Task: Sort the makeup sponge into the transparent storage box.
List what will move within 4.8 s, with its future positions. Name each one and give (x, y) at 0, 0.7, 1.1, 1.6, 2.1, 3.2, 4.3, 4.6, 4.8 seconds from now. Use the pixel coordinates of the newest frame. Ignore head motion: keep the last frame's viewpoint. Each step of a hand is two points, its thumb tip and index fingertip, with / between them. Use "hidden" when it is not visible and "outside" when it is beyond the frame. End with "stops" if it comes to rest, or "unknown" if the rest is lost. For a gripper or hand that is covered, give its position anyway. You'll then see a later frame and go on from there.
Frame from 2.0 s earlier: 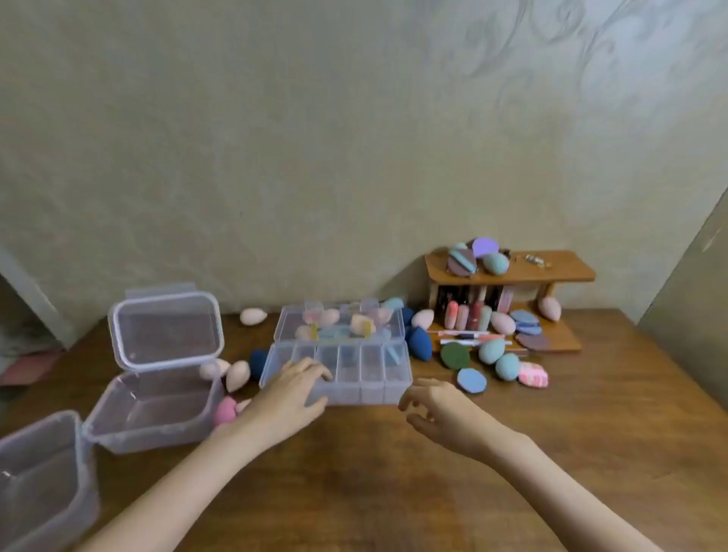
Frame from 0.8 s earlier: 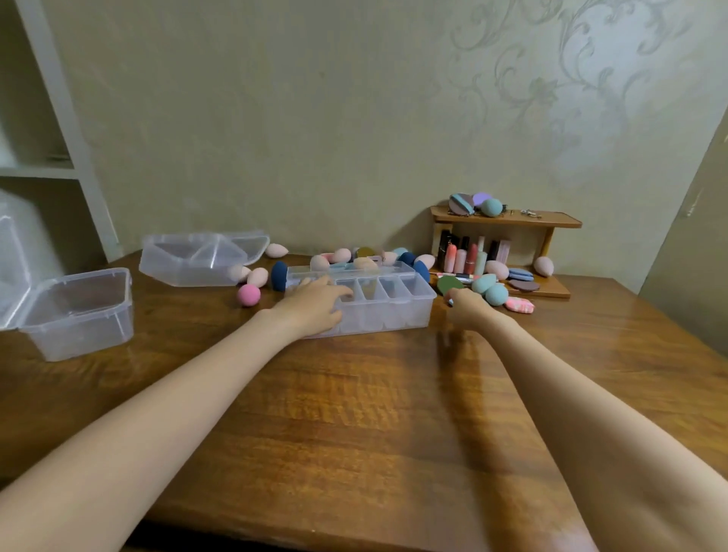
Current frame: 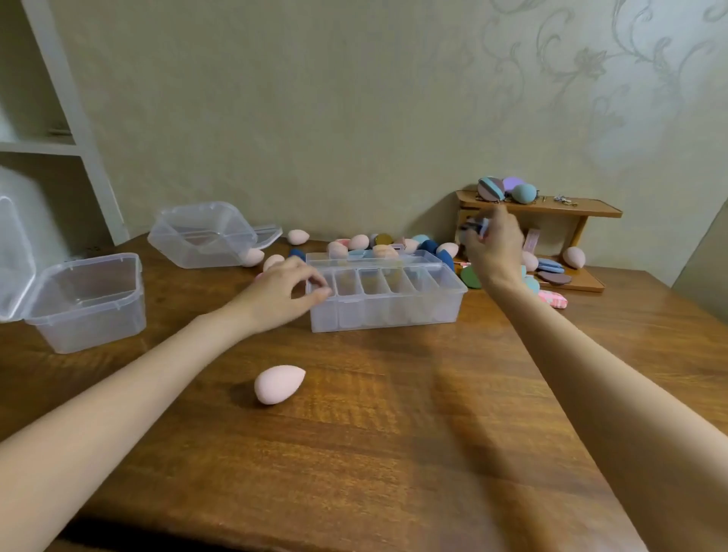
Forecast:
pale pink egg-shaped sponge: (279, 384) (278, 311) (275, 304) (270, 293) stops
light blue round puff: (479, 226) (326, 279) (323, 296) hidden hidden hidden (311, 292) stops
mustard yellow round puff: hidden hidden hidden (314, 254) (314, 250) (319, 293) stops
mustard yellow round puff: (383, 239) (383, 239) (383, 239) (383, 239) (383, 239) (383, 239) (378, 212) (336, 255) (327, 276)
left hand: (337, 292)/(333, 289) (285, 302)/(283, 292) (292, 278)/(301, 271) (321, 281)/(329, 289) (320, 282)/(323, 291) (318, 283)/(329, 276) (320, 268)/(324, 265) (322, 287)/(330, 284) (323, 293)/(326, 295)
right hand: (474, 227)/(481, 215) (322, 278)/(323, 262) (315, 287)/(315, 288) (321, 231)/(319, 238) (316, 246)/(321, 248) (315, 280)/(312, 281) (386, 206)/(381, 212) (340, 250)/(331, 247) (323, 263)/(322, 257)

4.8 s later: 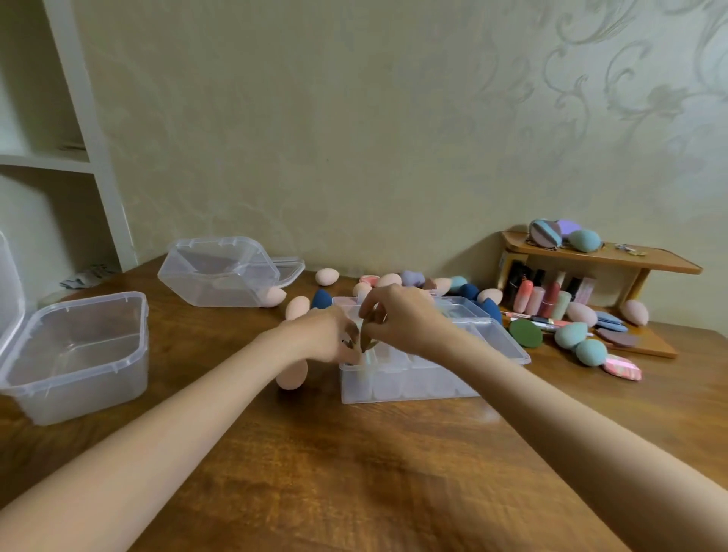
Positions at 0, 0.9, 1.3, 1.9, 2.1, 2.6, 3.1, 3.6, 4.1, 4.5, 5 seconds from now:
mustard yellow round puff: (366, 336) (359, 352) stops
pink patterned puff: (369, 280) (369, 280) (369, 280) (369, 268) (380, 248) (380, 351) (376, 354) (389, 359) stops
teal teardrop puff: (390, 292) (390, 292) (390, 292) (390, 292) (390, 292) (390, 292) (390, 292) (390, 292) (384, 293) (382, 289) (411, 303)
left hand: (360, 356)/(364, 357) (356, 324)/(361, 321) (349, 319)/(358, 321) (353, 320)/(359, 321) (366, 325)/(368, 320) (354, 330)/(360, 328) (365, 351)/(363, 337) (373, 341)/(385, 343) (370, 340)/(382, 344) (373, 333)/(396, 330) (366, 340)/(395, 334)
right hand: (364, 321)/(360, 311) (355, 331)/(349, 312) (378, 267)/(366, 266) (371, 256)/(376, 255) (385, 246)/(384, 246) (373, 348)/(370, 339) (375, 351)/(372, 343) (390, 277)/(380, 278) (382, 300)/(389, 286) (390, 283)/(392, 280) (413, 288)/(410, 286)

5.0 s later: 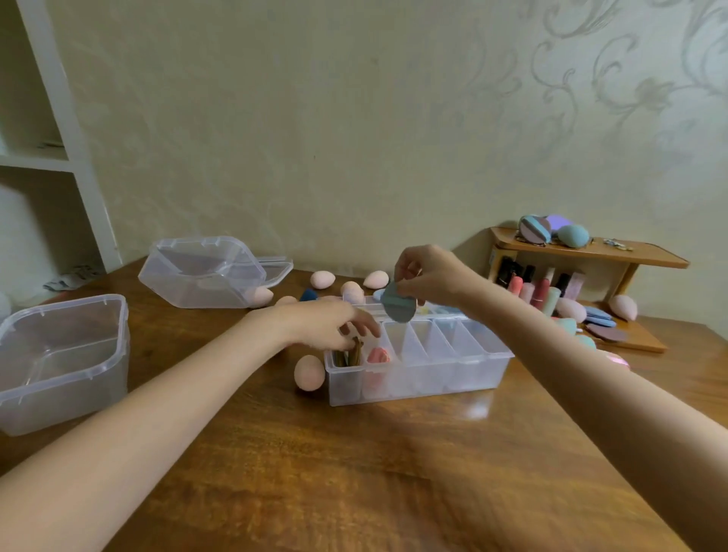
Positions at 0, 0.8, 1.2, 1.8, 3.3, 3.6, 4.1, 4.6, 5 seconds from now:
pink patterned puff: (379, 359) (377, 360) hidden hidden hidden hidden hidden (367, 370) (367, 370)
teal teardrop puff: (398, 303) (401, 331) (384, 330) (377, 353) hidden hidden hidden (373, 364) (373, 364)
teal teardrop puff: hidden (389, 298) (389, 298) (389, 298) (394, 321) (385, 331) (375, 344) (377, 359) (377, 359)
left hand: (353, 341)/(383, 334) (364, 352)/(386, 352) (384, 352)/(369, 349) (375, 349)/(377, 348) (385, 357)/(376, 351) (381, 354)/(378, 350) (381, 359)/(381, 335) (334, 316)/(341, 311) (330, 327)/(331, 330)
right hand: (400, 287)/(397, 285) (404, 315)/(400, 306) (388, 319)/(390, 305) (381, 340)/(365, 346) (390, 305)/(396, 322) (382, 319)/(393, 330) (374, 352)/(376, 337) (379, 266)/(373, 272) (331, 300)/(319, 296)

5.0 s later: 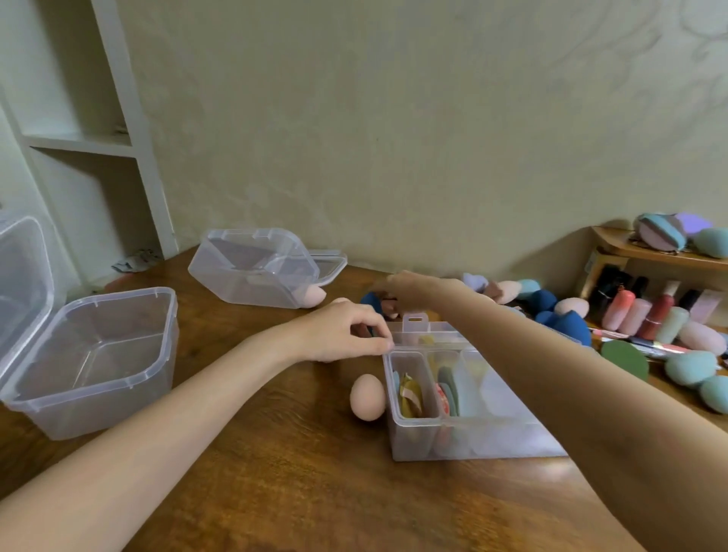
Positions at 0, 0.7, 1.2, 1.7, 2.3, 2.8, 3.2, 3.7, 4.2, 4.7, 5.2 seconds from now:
clear divided storage box: (487, 399) (487, 399) (487, 399) (505, 402) (507, 417) stops
dusty pink teardrop puff: (390, 306) (488, 312) (490, 399) (491, 413) stops
dusty pink teardrop puff: (491, 290) (491, 290) (491, 290) (493, 288) (494, 286) (511, 384) (502, 415) stops
dark green round puff: hidden hidden hidden hidden hidden hidden hidden hidden (473, 287) (527, 405) (496, 414)
left hand: (394, 343)/(394, 346) (454, 360)/(457, 341) (438, 371)/(456, 368) (456, 360)/(474, 353) (461, 363)/(478, 354) (474, 385)/(493, 384) (480, 393)/(498, 372) (452, 362)/(481, 351) (453, 362)/(483, 353) (500, 398)/(500, 401) (487, 382)/(484, 384)
right hand: (389, 305)/(375, 300) (488, 311)/(492, 286) (481, 383)/(470, 388) (501, 276)/(489, 282) (501, 273)/(510, 281) (506, 381)/(522, 377) (497, 405)/(491, 396) (458, 309)/(448, 306) (479, 277)/(475, 267) (505, 372)/(513, 360) (488, 398)/(485, 394)

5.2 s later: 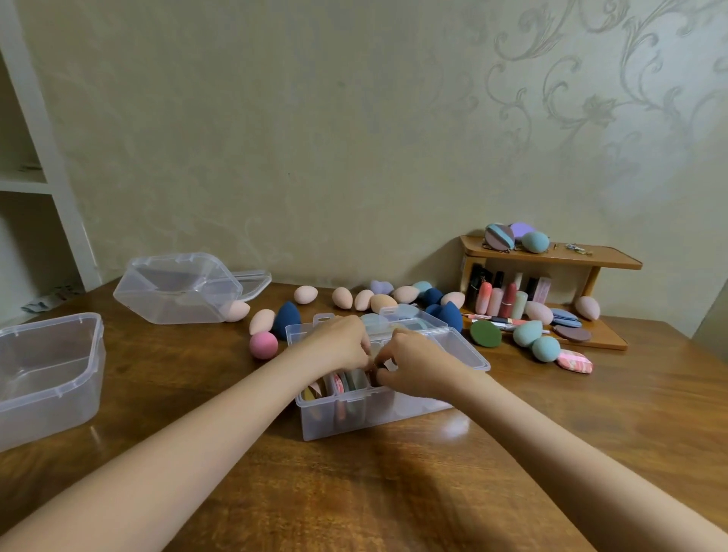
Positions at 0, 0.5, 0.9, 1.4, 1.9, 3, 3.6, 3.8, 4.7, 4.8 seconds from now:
teal teardrop puff: (400, 308) (400, 308) (403, 311) (407, 284) (384, 350) (381, 376) (387, 377) stops
teal teardrop puff: (371, 320) (371, 320) (371, 320) (371, 320) (371, 320) (371, 320) (371, 320) (374, 323) (411, 333) (403, 352)
left hand: (372, 357)/(373, 360) (356, 340)/(360, 336) (355, 342)/(361, 339) (377, 356)/(394, 354) (372, 365)/(385, 372) (374, 357)/(374, 361) (359, 339)/(361, 343) (361, 338)/(360, 342) (376, 334)/(378, 327) (387, 345)/(392, 333)
right hand: (370, 367)/(373, 367) (408, 296)/(413, 303) (408, 306)/(411, 302) (406, 274)/(413, 268) (378, 339)/(382, 326) (383, 373)/(377, 370) (370, 288)/(363, 294) (367, 315)/(365, 308) (407, 328)/(408, 311) (401, 341)/(403, 333)

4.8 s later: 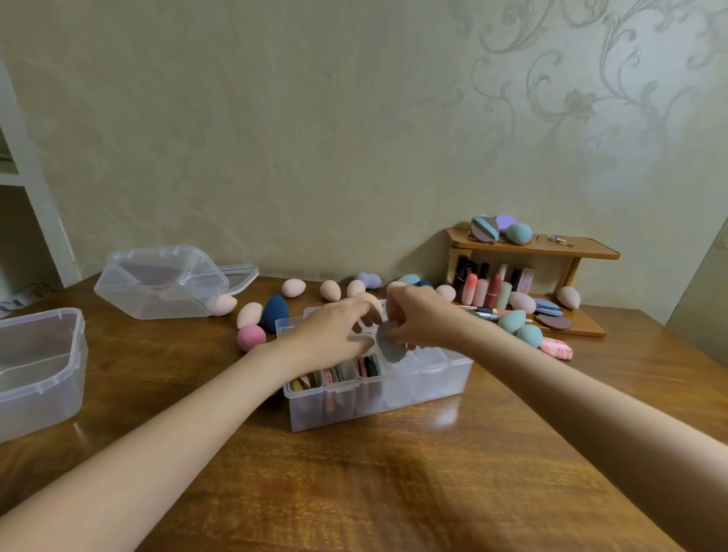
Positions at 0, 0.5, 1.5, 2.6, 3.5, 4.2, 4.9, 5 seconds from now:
teal teardrop puff: (391, 341) (385, 365) (385, 365) hidden (389, 380) (392, 369) stops
mauve flat puff: hidden hidden (399, 303) (398, 369) (397, 380) (398, 368) stops
dark green round puff: hidden hidden hidden hidden (394, 323) (401, 328) (411, 365) (411, 365)
left hand: (375, 335)/(380, 323) (380, 349)/(393, 342) (379, 352)/(388, 354) (384, 367)/(394, 361) (385, 367)/(396, 368) (390, 356)/(400, 354) (395, 345)/(405, 344) (400, 341)/(409, 340)
right hand: (389, 330)/(391, 323) (398, 326)/(391, 320) (397, 298)/(400, 295) (395, 370)/(386, 349) (399, 316)/(400, 311) (392, 311)/(397, 302) (409, 332)/(401, 332) (430, 297)/(423, 301)

